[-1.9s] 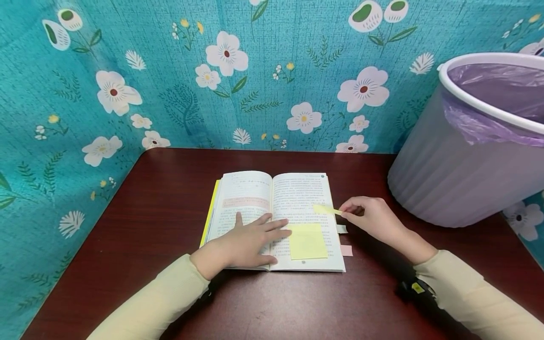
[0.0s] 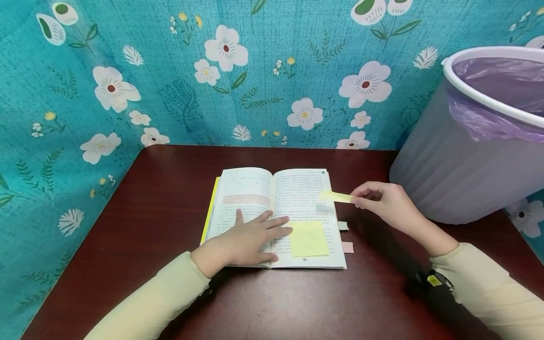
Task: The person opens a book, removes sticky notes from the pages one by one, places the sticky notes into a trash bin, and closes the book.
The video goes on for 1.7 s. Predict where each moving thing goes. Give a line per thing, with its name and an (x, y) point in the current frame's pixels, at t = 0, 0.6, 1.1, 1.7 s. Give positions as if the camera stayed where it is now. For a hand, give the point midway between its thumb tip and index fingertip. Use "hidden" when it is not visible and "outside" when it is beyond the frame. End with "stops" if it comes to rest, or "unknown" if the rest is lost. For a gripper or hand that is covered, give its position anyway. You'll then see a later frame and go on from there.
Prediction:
narrow yellow sticky strip: (337, 197) (352, 178) (365, 171) (388, 150)
right hand: (357, 200) (374, 180) (389, 172) (417, 149)

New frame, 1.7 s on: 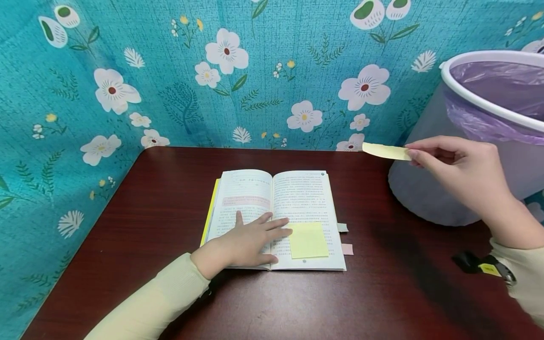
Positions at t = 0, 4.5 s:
right hand: (416, 151) (480, 98)

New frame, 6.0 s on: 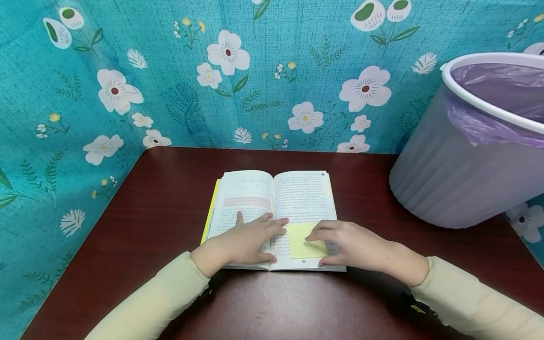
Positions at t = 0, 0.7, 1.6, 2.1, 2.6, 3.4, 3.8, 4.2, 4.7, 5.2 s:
square yellow sticky note: (308, 240) (306, 235) (309, 233) (312, 231) (317, 227) (336, 215) (339, 210) (348, 198) (356, 182) (371, 163)
right hand: (318, 254) (322, 249) (331, 248) (336, 246) (342, 243) (357, 223) (362, 221) (372, 209) (383, 195) (400, 176)

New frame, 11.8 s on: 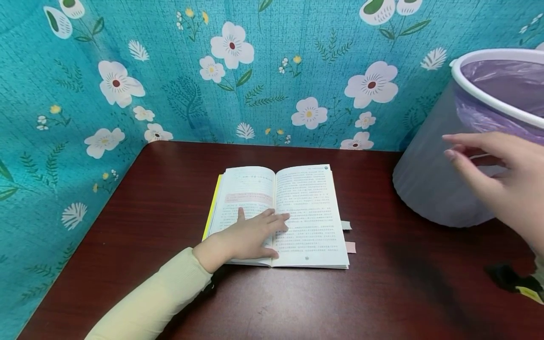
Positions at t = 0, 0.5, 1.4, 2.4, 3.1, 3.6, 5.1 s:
narrow pale green sticky strip: (345, 225) (345, 225) (345, 225) (345, 225) (345, 225) (345, 221) (325, 216)
right hand: (454, 142) (411, 154) (346, 187) (343, 219) (348, 224) (348, 224) (342, 221)

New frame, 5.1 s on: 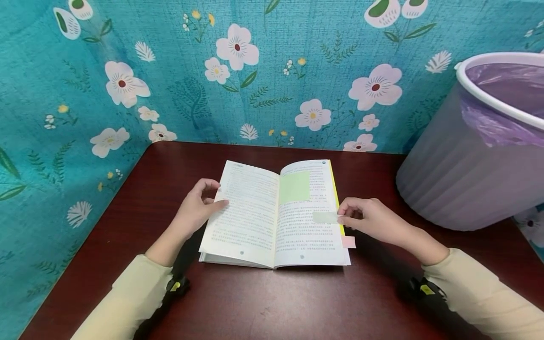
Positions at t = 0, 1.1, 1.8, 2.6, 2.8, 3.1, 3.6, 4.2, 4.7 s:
narrow pale green sticky strip: (328, 217) (328, 219) (339, 223) (338, 227) (337, 227) (338, 227) (339, 227) (339, 228) (344, 234)
left hand: (228, 194) (291, 238) (299, 243) (301, 245) unknown
right hand: (345, 222) (343, 223) (352, 230) (351, 229) (351, 230) (351, 232) (352, 233) (352, 235) (357, 236)

